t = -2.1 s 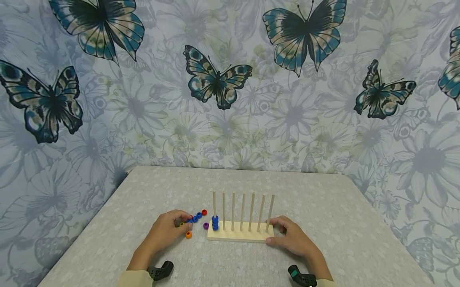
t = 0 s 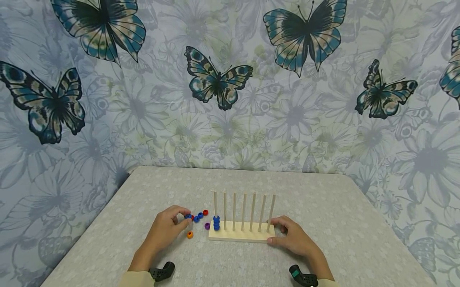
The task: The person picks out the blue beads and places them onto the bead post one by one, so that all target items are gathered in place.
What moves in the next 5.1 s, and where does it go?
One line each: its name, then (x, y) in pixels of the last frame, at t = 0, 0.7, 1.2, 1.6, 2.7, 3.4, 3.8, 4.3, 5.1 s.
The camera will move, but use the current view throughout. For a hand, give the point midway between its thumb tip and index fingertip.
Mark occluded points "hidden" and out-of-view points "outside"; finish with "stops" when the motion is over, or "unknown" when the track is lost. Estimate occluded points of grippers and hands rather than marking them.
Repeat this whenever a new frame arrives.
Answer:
blue bead: (188, 216) (188, 212) (185, 207) (185, 203) (188, 196) (198, 192) (203, 185) (206, 183) (211, 186)
left hand: (185, 216) (184, 212) (183, 207) (181, 204) (186, 197) (196, 193) (199, 186) (203, 184) (208, 187)

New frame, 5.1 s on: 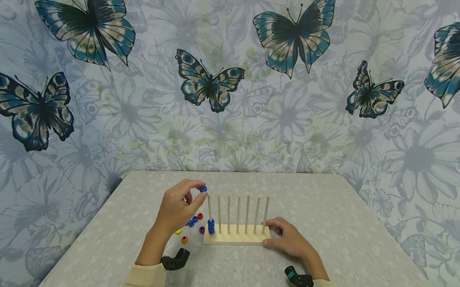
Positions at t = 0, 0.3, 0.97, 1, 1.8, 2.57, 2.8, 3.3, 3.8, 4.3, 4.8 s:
blue bead: (203, 189) (206, 190) (208, 192) (208, 192) (209, 194) (209, 195) (209, 196) (209, 197) (211, 219) stops
left hand: (200, 191) (203, 192) (205, 193) (205, 193) (206, 196) (207, 198) (207, 198) (206, 199) (206, 197) (204, 195) (199, 192)

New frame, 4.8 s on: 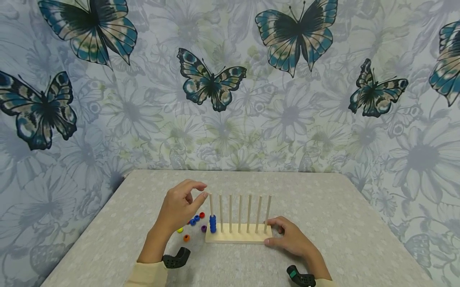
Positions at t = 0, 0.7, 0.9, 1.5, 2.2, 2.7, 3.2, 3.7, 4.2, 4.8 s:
left hand: (201, 191) (198, 191) (197, 192) (195, 200) (183, 208) (177, 212) (177, 214) stops

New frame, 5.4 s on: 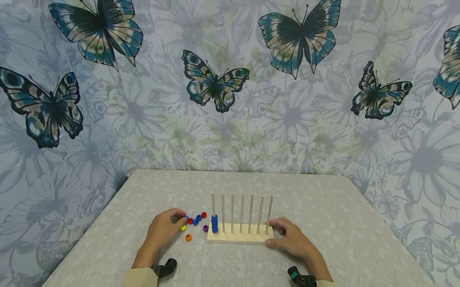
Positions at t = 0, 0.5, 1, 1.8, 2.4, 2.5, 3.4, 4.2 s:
blue bead: (186, 218) (187, 219) (186, 218) (185, 214) (184, 210) (184, 210) (191, 208) (193, 201)
left hand: (181, 217) (181, 218) (182, 217) (180, 212) (179, 209) (179, 208) (186, 206) (189, 201)

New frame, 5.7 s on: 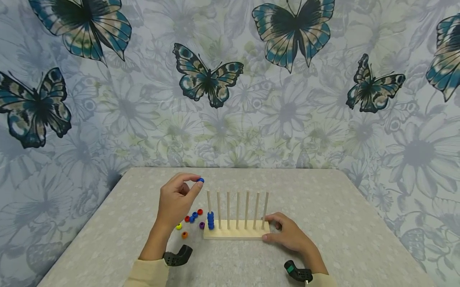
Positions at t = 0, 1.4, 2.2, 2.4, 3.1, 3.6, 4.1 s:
blue bead: (201, 181) (209, 189) (209, 190) (209, 190) (209, 192) (209, 192) (210, 211)
left hand: (195, 182) (204, 187) stops

